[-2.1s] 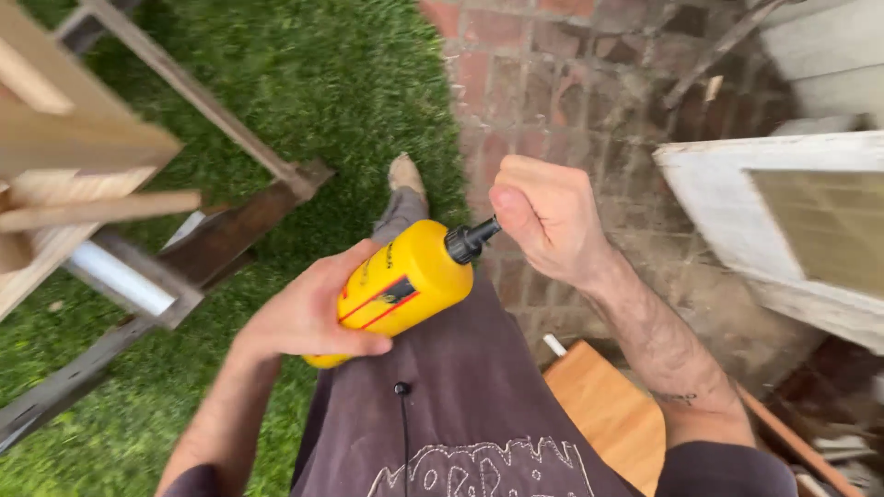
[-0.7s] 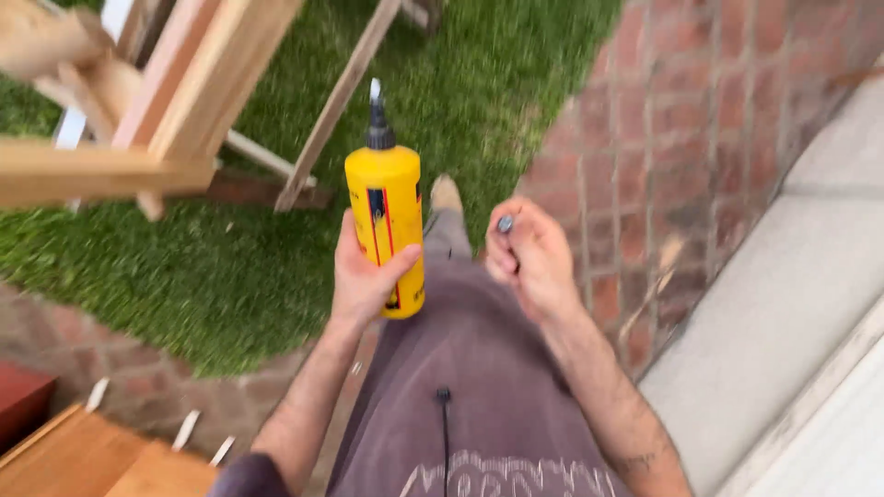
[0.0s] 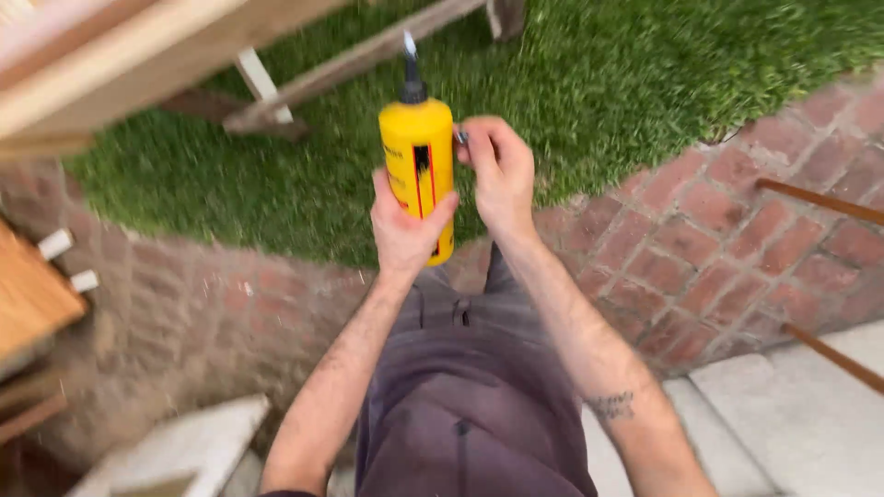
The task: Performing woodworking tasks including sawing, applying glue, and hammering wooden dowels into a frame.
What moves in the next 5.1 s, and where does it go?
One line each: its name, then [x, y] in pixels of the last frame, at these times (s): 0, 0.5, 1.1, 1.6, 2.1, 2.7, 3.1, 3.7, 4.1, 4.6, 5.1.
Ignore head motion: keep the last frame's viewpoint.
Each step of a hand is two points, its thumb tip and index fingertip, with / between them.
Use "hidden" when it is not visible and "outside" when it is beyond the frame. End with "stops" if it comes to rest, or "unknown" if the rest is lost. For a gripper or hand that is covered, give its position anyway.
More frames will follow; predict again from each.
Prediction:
yellow glue bottle: [418, 173] [433, 131] [433, 111] [447, 147] [434, 130] [427, 116] [428, 119] [438, 183] [434, 133] [434, 130] [439, 127]
small black bottle cap: [461, 137] [463, 75] [460, 53] [476, 83] [466, 63] [460, 49] [463, 46] [476, 83] [474, 54] [475, 51] [481, 41]
left hand: [452, 198]/[406, 176] [471, 142]/[421, 138] [470, 123]/[422, 124] [480, 154]/[435, 156] [466, 137]/[430, 137] [458, 120]/[425, 123] [460, 123]/[429, 123] [480, 191]/[436, 192] [464, 141]/[429, 141] [464, 133]/[430, 137] [466, 122]/[438, 122]
right hand: [475, 129]/[459, 134] [474, 66]/[462, 73] [472, 43]/[460, 51] [483, 67]/[469, 81] [479, 50]/[466, 64] [474, 37]/[462, 53] [477, 31]/[463, 50] [488, 65]/[471, 84] [483, 47]/[473, 58] [486, 41]/[476, 53] [493, 31]/[480, 46]

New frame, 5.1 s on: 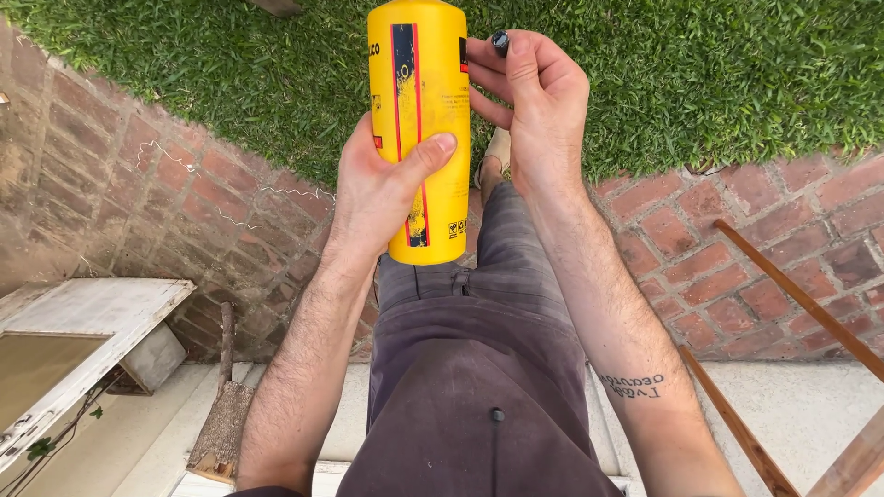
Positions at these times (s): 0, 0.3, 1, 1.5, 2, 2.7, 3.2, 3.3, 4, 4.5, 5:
yellow glue bottle: [420, 127] [422, 126] [406, 167] [301, 303] outside outside outside outside outside outside outside
small black bottle cap: [499, 41] [498, 40] [489, 69] [417, 119] [387, 177] [142, 81] [225, 43] [264, 74] [365, 57] [367, 30] [353, 39]
left hand: [450, 139]/[423, 115] [455, 139]/[430, 113] [443, 203]/[403, 166] [305, 397]/[222, 330] outside outside unknown
right hand: [516, 38]/[497, 45] [521, 37]/[503, 46] [504, 75]/[484, 78] [306, 215]/[290, 196] [244, 267]/[247, 242] outside outside outside [149, 75]/[147, 58] [136, 20]/[155, 18] [122, 32]/[146, 27]

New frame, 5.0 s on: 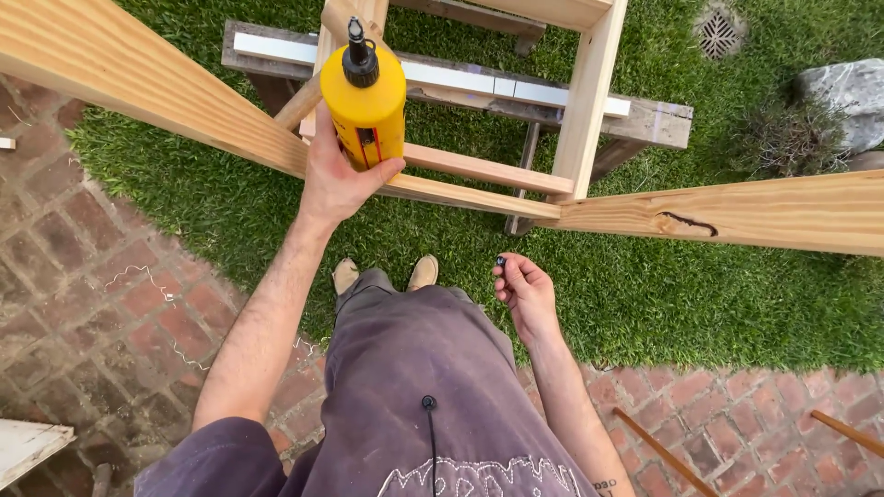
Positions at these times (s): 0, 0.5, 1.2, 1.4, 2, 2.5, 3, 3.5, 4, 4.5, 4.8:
yellow glue bottle: [365, 108] [375, 123] [375, 123] [375, 123] [375, 123] [375, 123] [375, 123] [375, 123] [375, 123] [375, 123] hidden
small black bottle cap: [500, 261] [485, 263] [426, 267] [416, 274] [508, 320] [562, 254] [613, 191] [661, 133] stops
wooden mallet: [336, 23] [336, 23] [336, 23] [336, 23] [336, 23] [336, 23] [336, 23] [336, 23] [336, 23] [256, 305] [434, 380]
left hand: [404, 164]/[352, 94] [420, 246]/[414, 223] [417, 276]/[417, 262] [410, 283]/[420, 272] [523, 343]/[532, 332] [558, 314]/[556, 288] [439, 336]/[425, 314] [265, 112]/[253, 113] [335, 105]/[313, 89] [233, 260]/[227, 258] [489, 389]/[475, 385]
right hand: [509, 260]/[501, 256] [495, 258]/[488, 252] [430, 270]/[428, 262] [422, 279]/[421, 268] [534, 340]/[528, 328] [690, 180]/[692, 172] [672, 136]/[664, 135] [665, 215]/[660, 226] [590, 311]/[589, 306] [564, 274]/[563, 275] [573, 298]/[573, 297]

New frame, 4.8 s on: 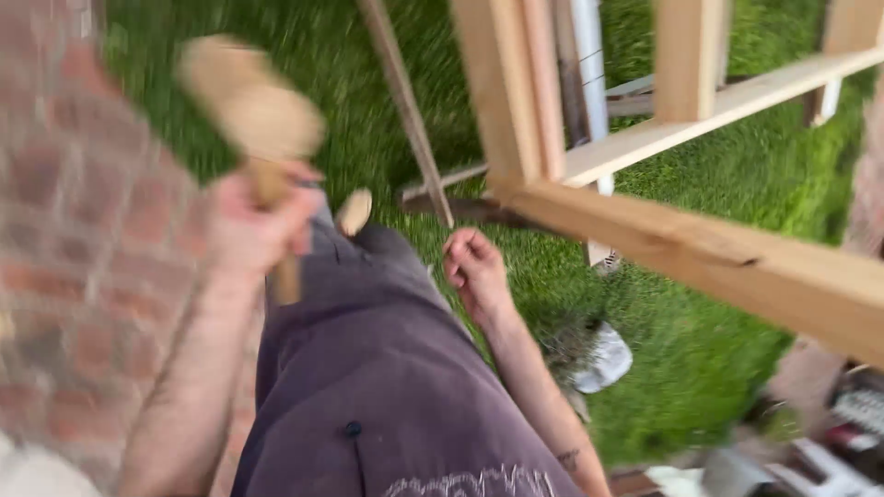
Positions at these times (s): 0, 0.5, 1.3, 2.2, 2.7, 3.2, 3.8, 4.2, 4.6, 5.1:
wooden mallet: [257, 124] [412, 296] [425, 287] [389, 278] [443, 198] [456, 167] [511, 110] [508, 109] [484, 107] [478, 157]
small wooden dowel: hidden hidden hidden hidden [452, 259] [452, 234] [458, 216] [462, 205] [466, 193] hidden
left hand: [313, 194]/[307, 172] [386, 373]/[360, 378] [458, 376]/[448, 392] [430, 339]/[435, 334] [451, 264]/[451, 255] [453, 240]/[451, 231] [474, 196]/[465, 186] [471, 195]/[464, 185] [465, 200]/[446, 178] [445, 230]/[431, 217]
right hand: [452, 238]/[452, 239] [412, 340]/[411, 345] [462, 343]/[468, 346] [438, 336]/[437, 331] [461, 257]/[461, 250] [466, 232]/[467, 220] [564, 184]/[568, 174] [525, 192]/[531, 174] [527, 189]/[535, 166] [526, 186]/[540, 162]

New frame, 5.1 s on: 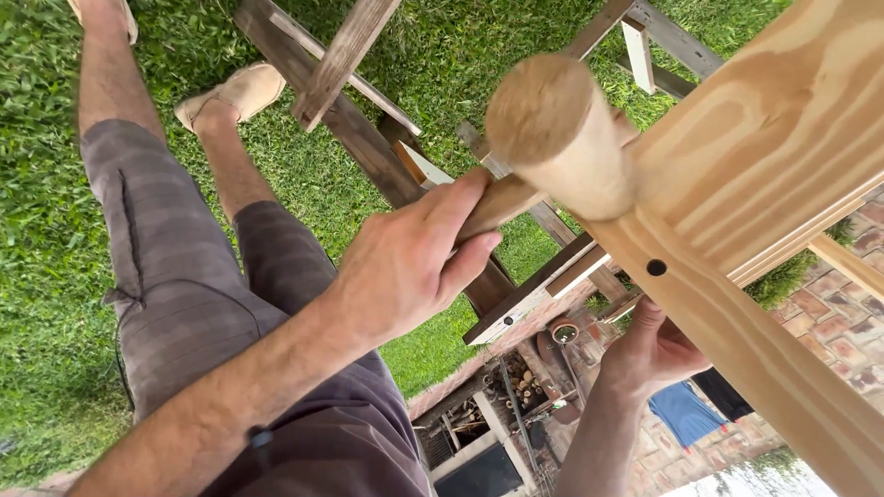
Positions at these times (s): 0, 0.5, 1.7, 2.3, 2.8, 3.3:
wooden mallet: [555, 149] [557, 123] [551, 110] [558, 120] [553, 118] [544, 120]
left hand: [492, 232]/[484, 178] [496, 224]/[488, 166] [488, 216]/[482, 169] [488, 219]/[480, 168] [489, 220]/[478, 160] [483, 222]/[476, 170]
right hand: [655, 292]/[709, 284] [658, 284]/[699, 275] [650, 276]/[694, 270] [649, 276]/[699, 268] [653, 277]/[701, 278] [652, 281]/[710, 277]

